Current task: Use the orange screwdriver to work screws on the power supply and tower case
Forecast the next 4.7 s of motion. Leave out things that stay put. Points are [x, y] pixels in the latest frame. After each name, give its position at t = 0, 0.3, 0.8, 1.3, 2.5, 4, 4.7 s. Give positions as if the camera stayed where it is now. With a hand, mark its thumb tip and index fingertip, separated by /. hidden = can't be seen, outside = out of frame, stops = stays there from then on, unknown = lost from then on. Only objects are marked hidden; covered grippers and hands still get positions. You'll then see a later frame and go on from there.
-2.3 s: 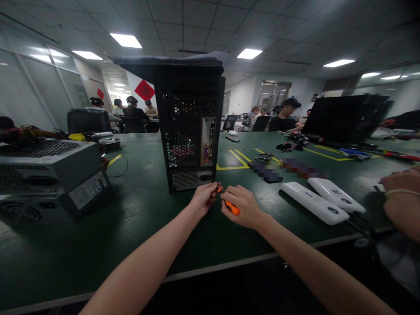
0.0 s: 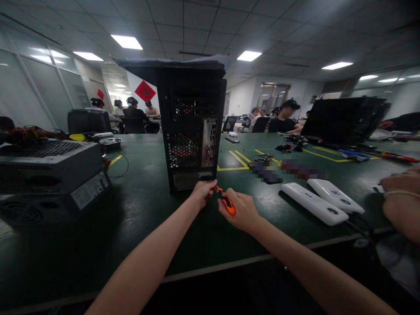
orange and black screwdriver: [224, 199] [228, 198] [226, 199] [231, 190] [228, 192] stops
left hand: [218, 180]/[217, 187] [217, 180]/[218, 187] [207, 186]/[209, 183] stops
right hand: [220, 202]/[223, 200] [223, 195]/[226, 195] [224, 200]/[226, 202] [225, 190]/[227, 189] [226, 194]/[228, 187] [224, 200]/[221, 192] [227, 195]/[225, 188]

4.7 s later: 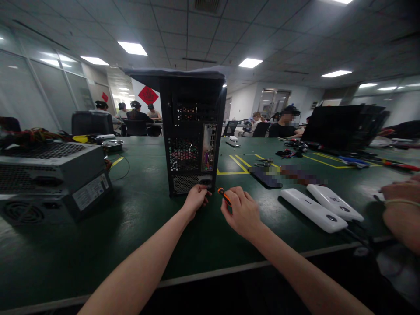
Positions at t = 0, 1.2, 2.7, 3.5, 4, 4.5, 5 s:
orange and black screwdriver: [224, 196] [216, 197] [226, 203] [231, 195] [229, 198] [229, 197] [226, 200]
right hand: [225, 199]/[224, 193] [215, 209]/[213, 205] [224, 207]/[223, 206] [226, 196]/[225, 195] [224, 198]/[223, 196] [224, 199]/[223, 195] [223, 202]/[222, 198]

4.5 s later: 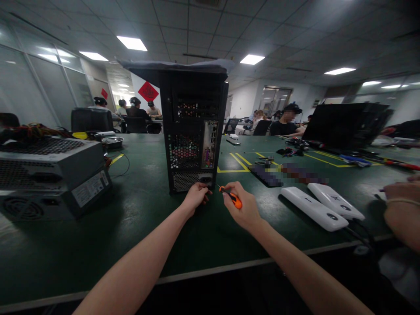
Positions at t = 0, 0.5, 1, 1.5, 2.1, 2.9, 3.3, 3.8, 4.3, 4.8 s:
orange and black screwdriver: [230, 195] [227, 198] [226, 200] [224, 203] [222, 204] [222, 203] [223, 202] [226, 201] [236, 191] [233, 195]
right hand: [225, 197]/[224, 193] [223, 200]/[223, 196] [223, 203]/[222, 200] [222, 205]/[221, 203] [220, 204]/[219, 202] [221, 206]/[220, 203] [221, 205]/[220, 202] [222, 201]/[219, 202] [232, 188]/[231, 186] [228, 195]/[226, 194]

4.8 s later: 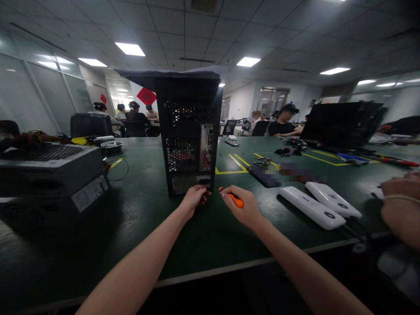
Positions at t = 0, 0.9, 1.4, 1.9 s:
orange and black screwdriver: [230, 196] [226, 198] [229, 197] [220, 192]
right hand: [225, 196]/[223, 196] [223, 201]/[222, 197] [227, 206]/[223, 201] [227, 199]/[221, 193]

